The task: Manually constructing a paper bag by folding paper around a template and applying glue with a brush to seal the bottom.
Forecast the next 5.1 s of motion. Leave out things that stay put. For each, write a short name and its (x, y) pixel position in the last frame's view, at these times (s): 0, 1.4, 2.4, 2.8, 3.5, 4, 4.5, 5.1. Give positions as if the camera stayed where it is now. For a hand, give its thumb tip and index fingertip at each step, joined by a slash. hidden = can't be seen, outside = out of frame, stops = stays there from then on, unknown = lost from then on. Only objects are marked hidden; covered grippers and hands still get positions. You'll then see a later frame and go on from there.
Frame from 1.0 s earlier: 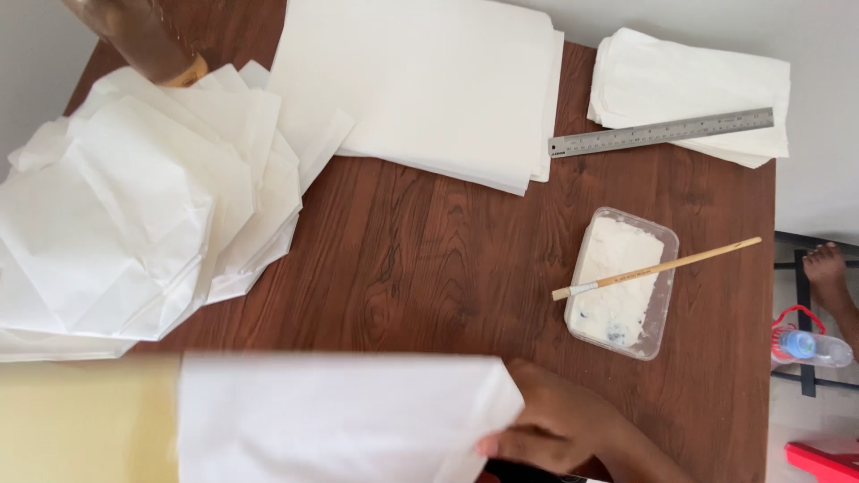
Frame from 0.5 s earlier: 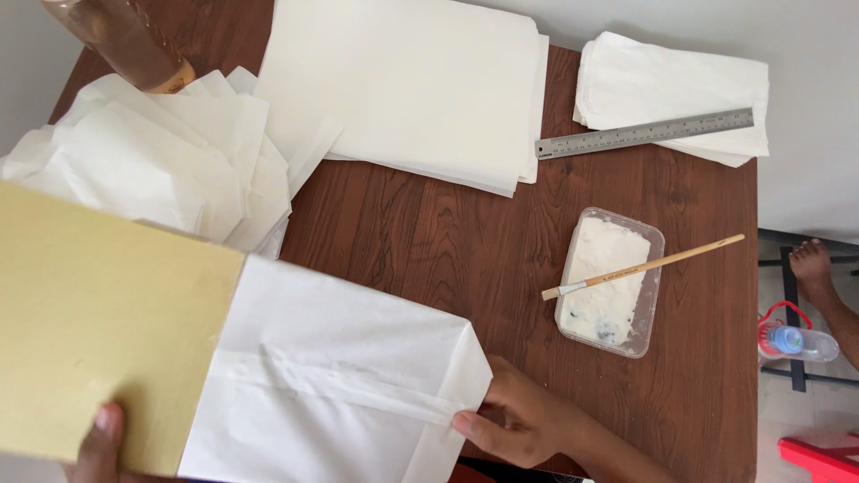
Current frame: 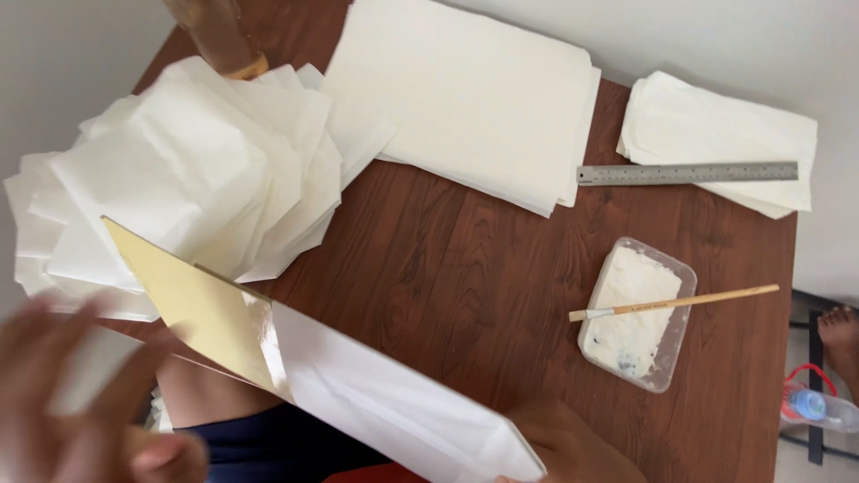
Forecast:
yellow cardboard template: (201, 309) (272, 447) (272, 413) (268, 408) (346, 421) (377, 408) (358, 367) (390, 248)
white paper bag: (396, 402) (408, 423) outside outside (469, 410) (484, 408) (476, 412) (444, 400)
left hand: (172, 445)/(214, 312) (274, 310)/(237, 366) (330, 419)/(291, 477) (312, 422)/(291, 460) (389, 300)/(379, 297) (419, 289)/(421, 273) (477, 272)/(483, 228) (538, 265)/(539, 250)
right hand: (492, 452)/(533, 463) outside/(534, 476) outside outside (594, 395)/(590, 392) (598, 423)/(598, 386) (562, 445)/(586, 404) (467, 351)/(462, 310)

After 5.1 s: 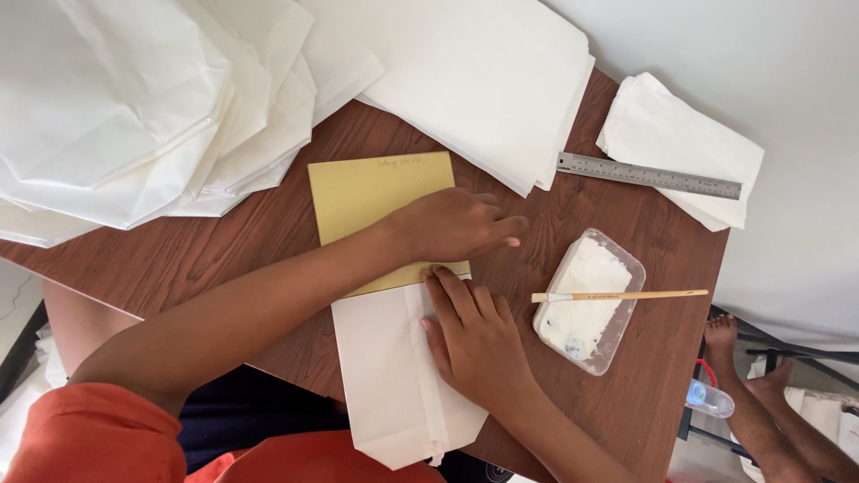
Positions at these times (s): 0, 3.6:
yellow cardboard template: (376, 201) (331, 248)
white paper bag: (400, 369) (418, 333)
left hand: (510, 244)/(512, 229) (361, 376)/(342, 378)
right hand: (429, 321)/(430, 279) (492, 368)/(475, 339)

